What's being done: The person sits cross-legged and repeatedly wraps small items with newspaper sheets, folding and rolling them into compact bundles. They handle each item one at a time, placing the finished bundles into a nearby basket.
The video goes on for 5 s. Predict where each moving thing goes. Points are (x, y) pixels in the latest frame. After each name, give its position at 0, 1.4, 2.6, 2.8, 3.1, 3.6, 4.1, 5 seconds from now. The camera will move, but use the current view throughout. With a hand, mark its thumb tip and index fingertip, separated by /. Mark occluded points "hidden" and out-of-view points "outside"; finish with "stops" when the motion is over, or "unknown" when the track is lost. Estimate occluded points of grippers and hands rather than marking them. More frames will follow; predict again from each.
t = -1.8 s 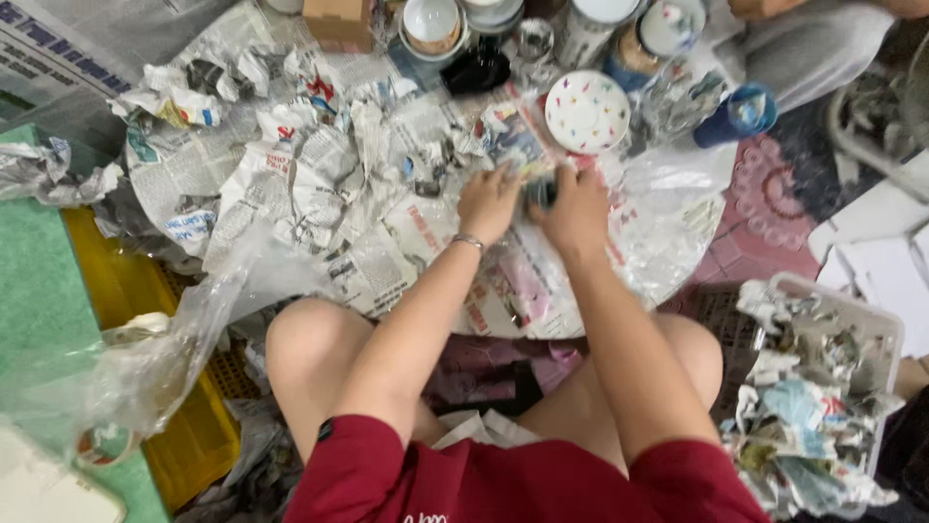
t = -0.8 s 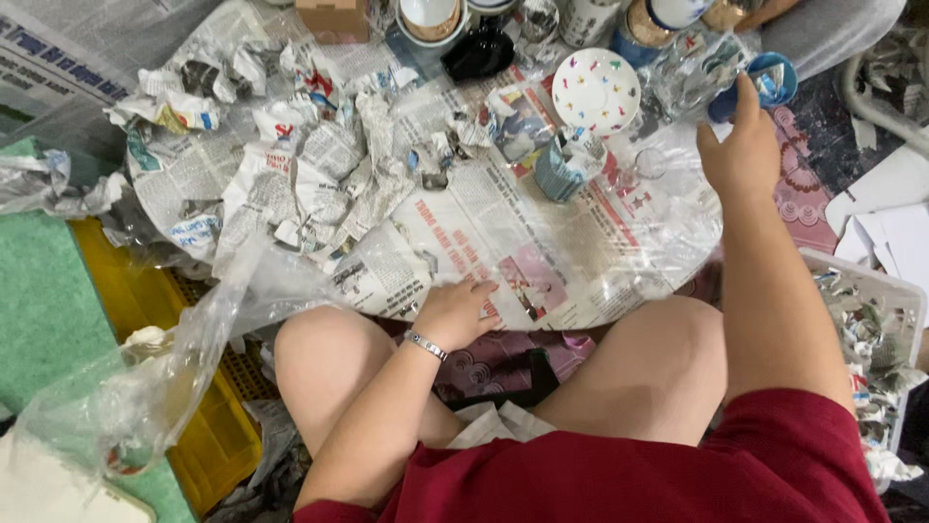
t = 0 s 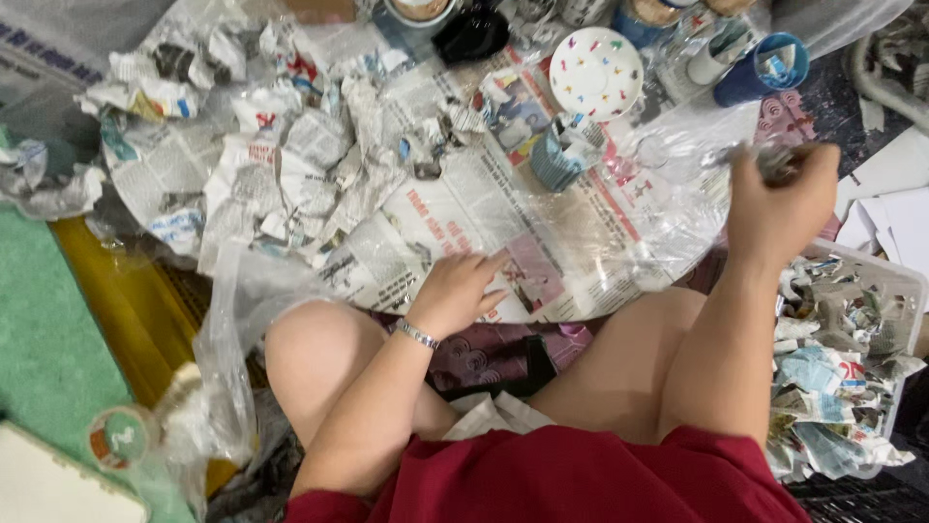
small clear stemmed glass: (769, 164) (423, 211) (447, 214) stops
newspaper piece with blue lettering: (781, 161) (594, 199) (505, 263) (499, 258) (506, 262) (480, 271) (493, 258) (512, 265)
left hand: (504, 297)/(504, 256) (451, 214)/(429, 205) (482, 262)/(486, 260) (481, 261)/(487, 246) (486, 262)/(490, 243) (469, 263)/(477, 260) (472, 251)/(475, 240) (511, 297)/(511, 273)
right hand: (742, 159)/(780, 162) (623, 200)/(613, 203) (514, 275)/(522, 264) (511, 274)/(524, 232) (527, 269)/(518, 259) (499, 292)/(494, 288) (517, 262)/(514, 264) (539, 228)/(540, 228)

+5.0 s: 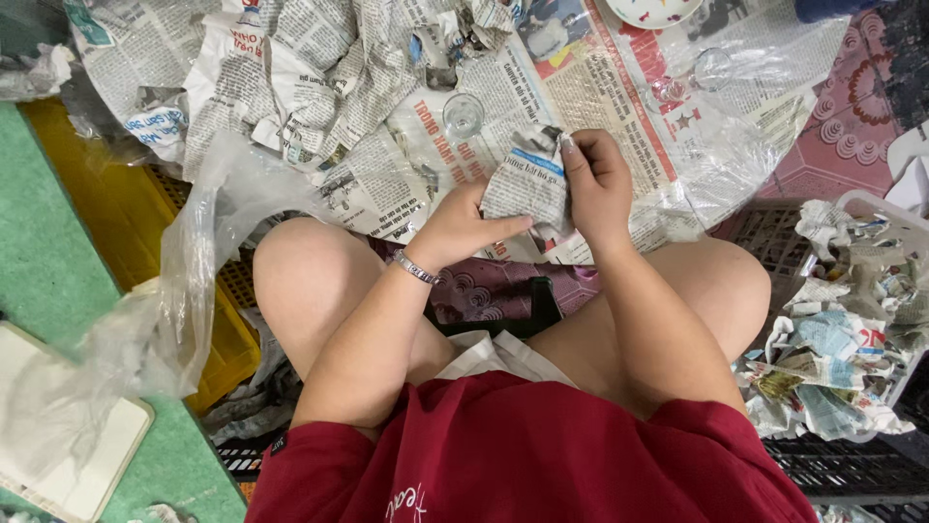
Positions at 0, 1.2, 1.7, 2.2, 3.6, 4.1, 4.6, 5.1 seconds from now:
small clear stemmed glass: (462, 116) (462, 116) (439, 107) (502, 186) (499, 181) hidden hidden hidden
newspaper piece with blue lettering: (528, 186) (516, 176) (501, 185) (535, 139) (466, 139) (470, 150) (477, 153) (479, 147)
left hand: (524, 222)/(527, 194) (455, 166)/(418, 117) (464, 122)/(444, 120) (520, 205)/(507, 178) (508, 179)/(498, 173) (480, 221)/(480, 193) (476, 182)/(475, 162) (474, 198)/(480, 176)
right hand: (564, 144)/(565, 145) (577, 135)/(585, 139) (544, 154)/(553, 149) (561, 142)/(568, 128) (520, 216)/(513, 198) (516, 197)/(515, 180) (514, 177)/(513, 163) (513, 189)/(507, 153)

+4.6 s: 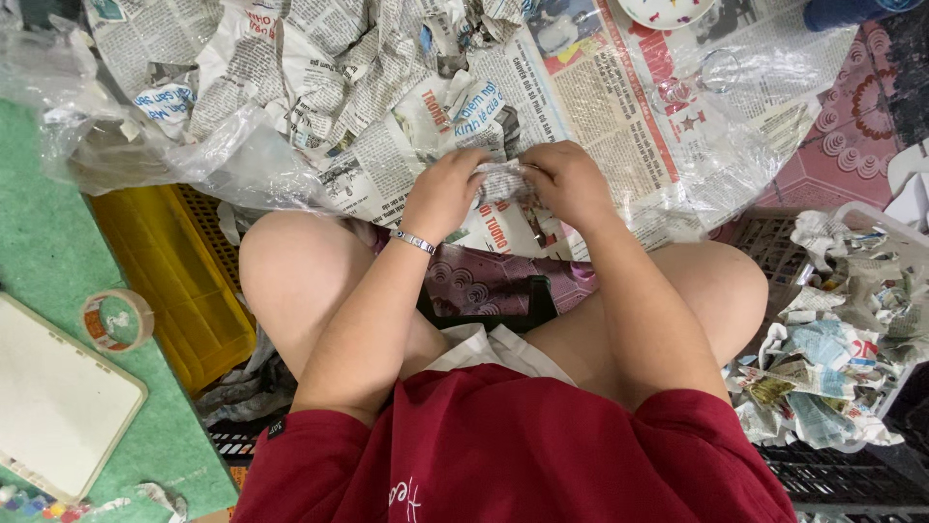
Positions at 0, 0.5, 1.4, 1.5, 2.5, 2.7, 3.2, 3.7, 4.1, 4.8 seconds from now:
newspaper piece with blue lettering: (486, 145) (489, 139) (504, 155) (506, 156) (504, 152) (498, 154) (493, 155) (497, 159) (488, 175) (507, 189)
left hand: (484, 174)/(484, 154) (480, 190)/(488, 168) (490, 199)/(489, 185) (491, 217)/(488, 186) (477, 187)/(487, 172) (478, 193)/(481, 175) (480, 188)/(490, 172) (490, 206)/(488, 170) (479, 212)/(473, 190) (482, 200)/(486, 187)
right hand: (522, 172)/(522, 158) (520, 183)/(517, 146) (528, 207)/(526, 166) (528, 206)/(527, 165) (532, 196)/(521, 151) (530, 203)/(520, 165) (524, 185)/(514, 162) (527, 192)/(508, 159) (517, 201)/(503, 172) (523, 208)/(510, 179)

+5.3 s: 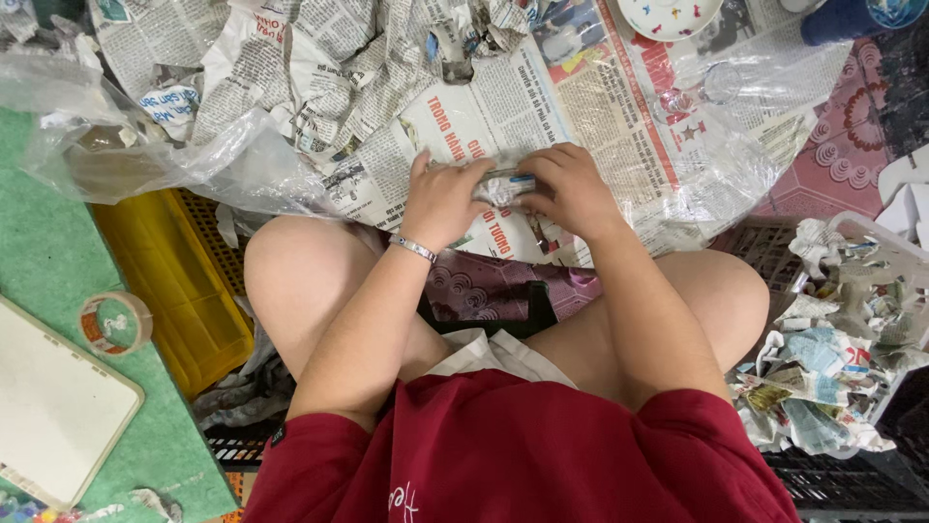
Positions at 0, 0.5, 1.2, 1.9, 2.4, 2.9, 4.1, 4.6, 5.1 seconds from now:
newspaper piece with blue lettering: (504, 189) (506, 171) (509, 191) (531, 228) (520, 213) (534, 206) (762, 183) (810, 65) (782, 49)
left hand: (484, 207)/(491, 166) (478, 187)/(491, 161) (480, 173)/(489, 161) (507, 254)/(515, 253) (522, 231)/(527, 219) (513, 202)/(525, 167) (522, 220)/(522, 168) (505, 203)/(506, 155) (505, 196)/(508, 153)
right hand: (523, 204)/(521, 170) (526, 198)/(523, 151) (533, 159)/(528, 168) (536, 256)/(520, 220) (537, 189)/(540, 183) (541, 149)/(545, 158) (779, 196)/(786, 166) (801, 85)/(818, 84) (810, 71)/(848, 59)

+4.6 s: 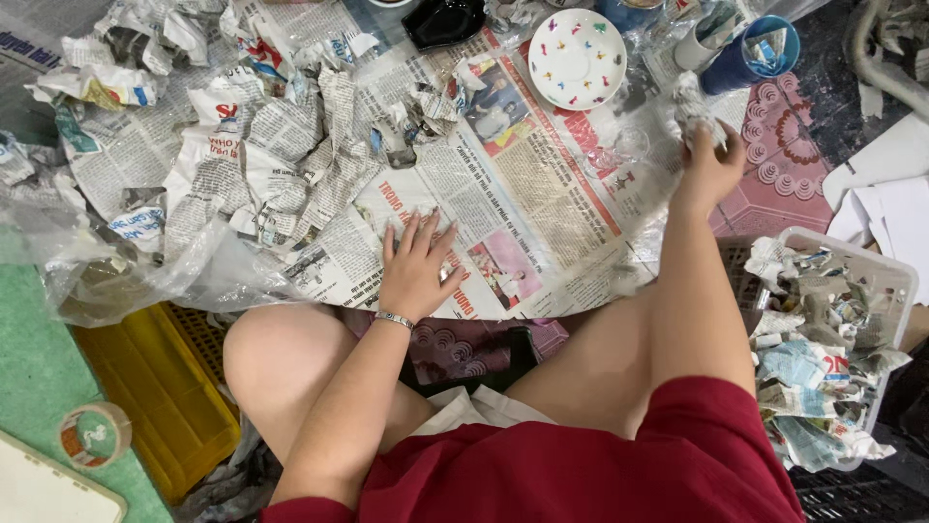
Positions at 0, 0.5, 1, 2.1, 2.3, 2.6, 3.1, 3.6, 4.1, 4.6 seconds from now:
newspaper piece with blue lettering: (697, 113) (660, 109) stops
small clear stemmed glass: hidden hidden hidden (461, 264) (461, 246) (419, 196) stops
newspaper piece with red lettering: hidden hidden hidden (471, 260) (485, 247) (547, 204) (499, 233) (466, 257) (461, 249) (444, 245)
left hand: (461, 269)/(454, 227) (459, 262)/(455, 225) (457, 267)/(452, 228) (472, 272)/(470, 243) (469, 256)/(468, 227) (440, 207)/(423, 182) (454, 273)/(428, 237) (434, 247)/(446, 243) (437, 242)/(456, 237) (445, 265)/(465, 222)
right hand: (704, 125)/(719, 122) (700, 117)/(728, 104) (659, 46)/(705, 3) (469, 274)/(473, 256) (498, 240)/(499, 238) (578, 190)/(592, 175) (521, 227)/(529, 205) (481, 269)/(486, 239) (468, 276)/(471, 257) (465, 284)/(467, 263)

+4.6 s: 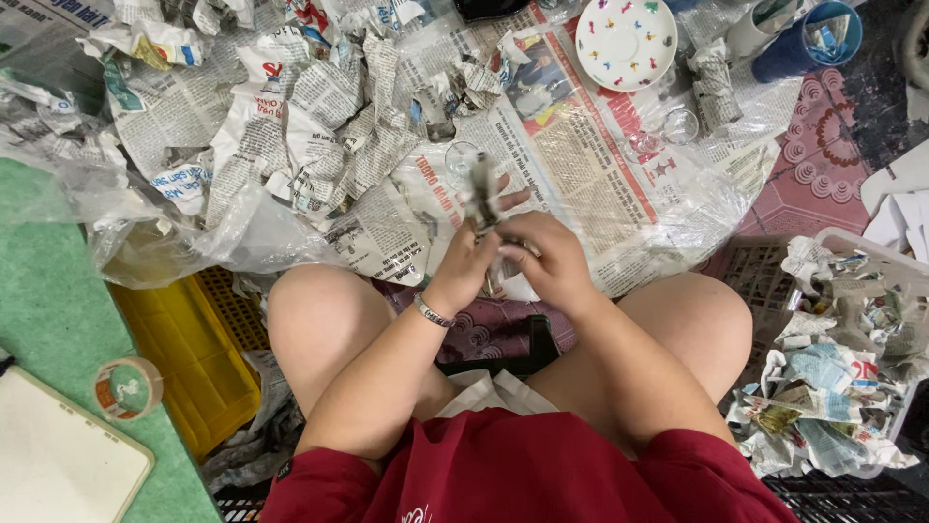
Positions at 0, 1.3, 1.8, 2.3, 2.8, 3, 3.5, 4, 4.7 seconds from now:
small clear stemmed glass: (460, 160) (460, 160) (460, 160) (460, 160) (460, 160) (460, 160) (491, 200) (528, 281) (513, 308)
newspaper piece with red lettering: (485, 211) (520, 167) (536, 254) (547, 228) (538, 234) (535, 241) (538, 295) (535, 223) (513, 259)
left hand: (488, 229)/(507, 188) (464, 192)/(451, 183) (528, 265)/(515, 236) (520, 307)/(490, 288) (526, 283)/(544, 242) (542, 278)/(549, 232) (547, 268)/(541, 223) (539, 265)/(528, 223) (502, 304)/(490, 270)
right hand: (501, 252)/(505, 231) (580, 185)/(586, 205) (555, 222)/(555, 224) (602, 151)/(609, 157) (578, 152)/(585, 155) (533, 179)/(553, 141) (497, 198)/(509, 170) (554, 274)/(564, 254) (531, 290)/(550, 271)

